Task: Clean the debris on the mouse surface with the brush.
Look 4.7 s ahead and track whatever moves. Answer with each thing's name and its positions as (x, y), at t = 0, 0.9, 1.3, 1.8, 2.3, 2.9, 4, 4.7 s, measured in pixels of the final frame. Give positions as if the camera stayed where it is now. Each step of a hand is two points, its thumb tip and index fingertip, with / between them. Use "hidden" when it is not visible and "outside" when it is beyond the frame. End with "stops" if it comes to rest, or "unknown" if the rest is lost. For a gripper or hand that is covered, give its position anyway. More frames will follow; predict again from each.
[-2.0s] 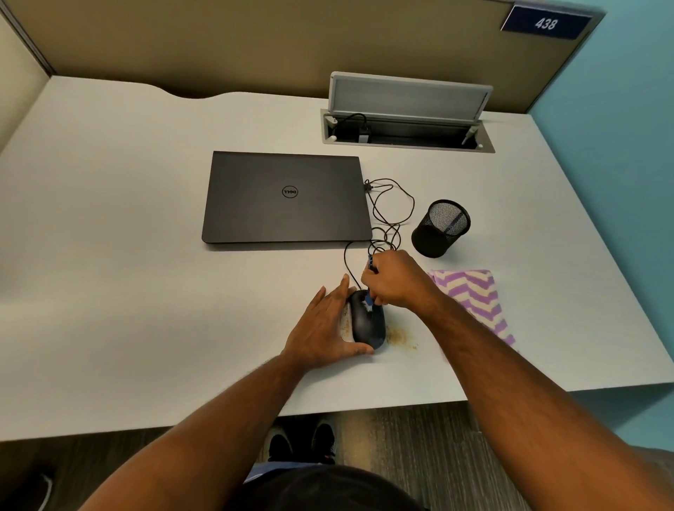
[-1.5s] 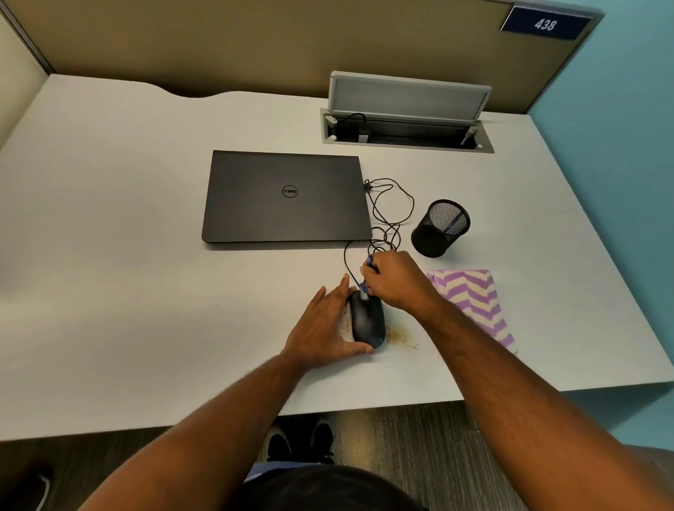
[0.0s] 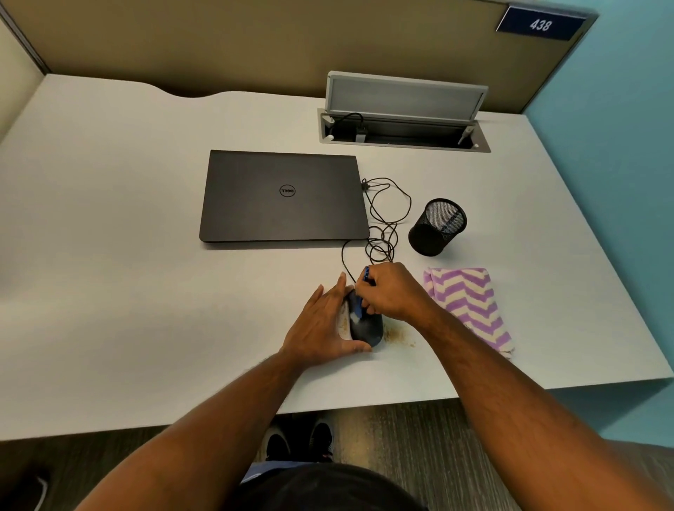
small blue brush: (361, 295) (371, 280) (371, 301) (368, 299) (380, 318) (387, 330) (395, 312) (374, 288)
right hand: (360, 282)/(363, 292) (370, 271)/(370, 279) (368, 289)/(371, 299) (366, 292)/(366, 293) (382, 310)/(377, 310) (390, 327)/(381, 324) (401, 300)/(392, 306) (371, 280)/(371, 283)

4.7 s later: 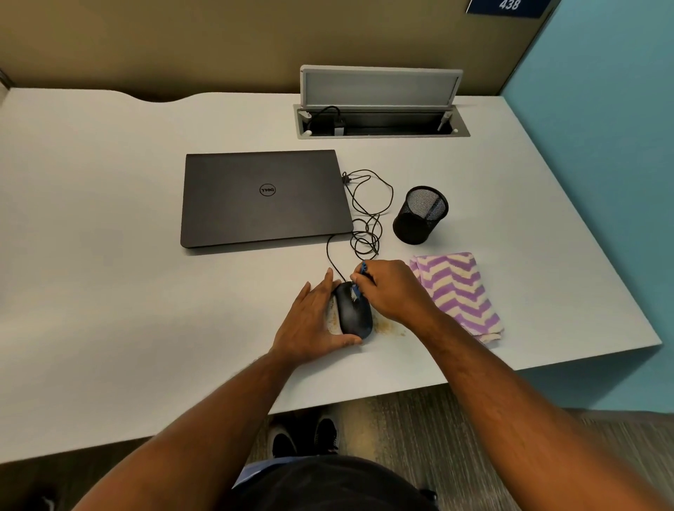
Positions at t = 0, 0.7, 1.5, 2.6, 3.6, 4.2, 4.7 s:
small blue brush: (359, 280) (354, 288) (368, 275) (380, 277) (384, 302) (377, 299) (388, 294)
right hand: (355, 273)/(356, 276) (351, 277)/(355, 287) (367, 264)/(369, 276) (380, 268)/(379, 278) (382, 295)/(387, 310) (376, 291)/(371, 297) (387, 285)/(383, 288)

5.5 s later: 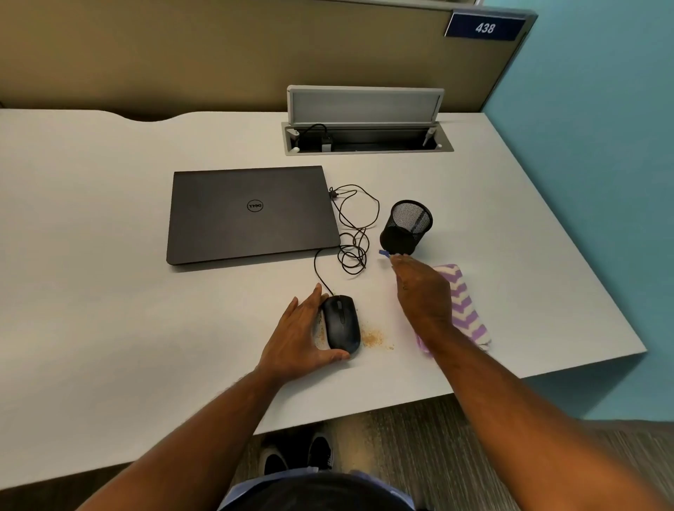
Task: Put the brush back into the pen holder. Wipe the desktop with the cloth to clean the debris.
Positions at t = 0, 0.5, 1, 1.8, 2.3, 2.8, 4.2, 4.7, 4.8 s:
black wired mouse: (341, 323) (341, 323) (341, 323) (344, 325) (339, 318) (296, 280) (282, 273) (310, 286) (315, 289)
purple and white chevron cloth: (459, 308) (459, 308) (459, 308) (443, 305) (440, 300) (367, 294) (346, 327) (405, 353) (422, 364)
left hand: (352, 352)/(320, 285) (353, 351)/(320, 283) (353, 352)/(320, 283) (361, 360)/(338, 283) (356, 350)/(334, 275) (314, 314)/(285, 241) (306, 300)/(272, 236) (332, 316)/(301, 248) (337, 320)/(307, 252)
right hand: (393, 280)/(399, 260) (392, 302)/(387, 279) (399, 283)/(407, 265) (399, 301)/(447, 289) (439, 307)/(446, 296) (373, 286)/(363, 281) (341, 332)/(328, 334) (390, 352)/(386, 348) (403, 364)/(402, 359)

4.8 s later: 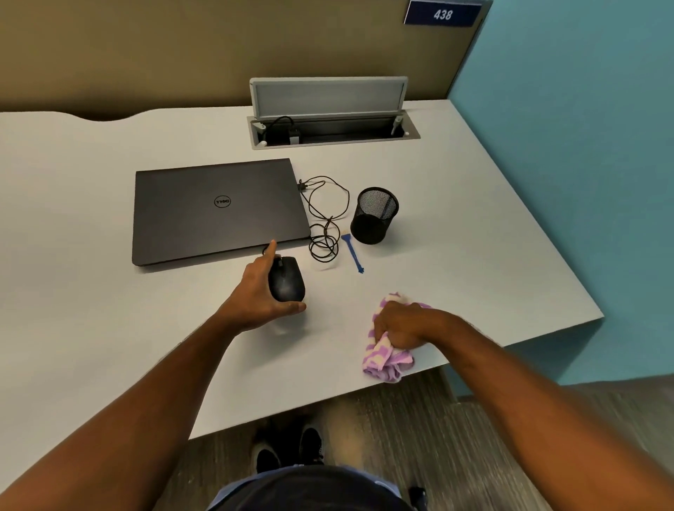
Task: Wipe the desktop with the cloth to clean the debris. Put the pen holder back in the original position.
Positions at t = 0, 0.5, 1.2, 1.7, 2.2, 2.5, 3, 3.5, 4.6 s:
small blue brush: (353, 253) (353, 253) (353, 253) (353, 253) (353, 253) (353, 253) (353, 253) (356, 250) (397, 193)
black wired mouse: (285, 279) (310, 287) (311, 298) (322, 310) stops
purple and white chevron cloth: (390, 343) (464, 427) (452, 413) (473, 346) (435, 289) (416, 282) (420, 289) (432, 289) (432, 289)
left hand: (308, 309)/(275, 244) (328, 317)/(300, 250) (329, 327)/(301, 260) (340, 341)/(312, 271) (345, 342)/(314, 273) (346, 342)/(314, 273) (347, 342)/(316, 273) (338, 300)/(311, 256) (376, 223)/(360, 173)
right hand: (376, 346)/(376, 341) (445, 413)/(461, 409) (446, 403)/(461, 417) (474, 339)/(456, 328) (427, 279)/(435, 279) (419, 294)/(425, 275) (385, 299)/(418, 283) (361, 263)/(367, 258) (407, 206)/(410, 191)

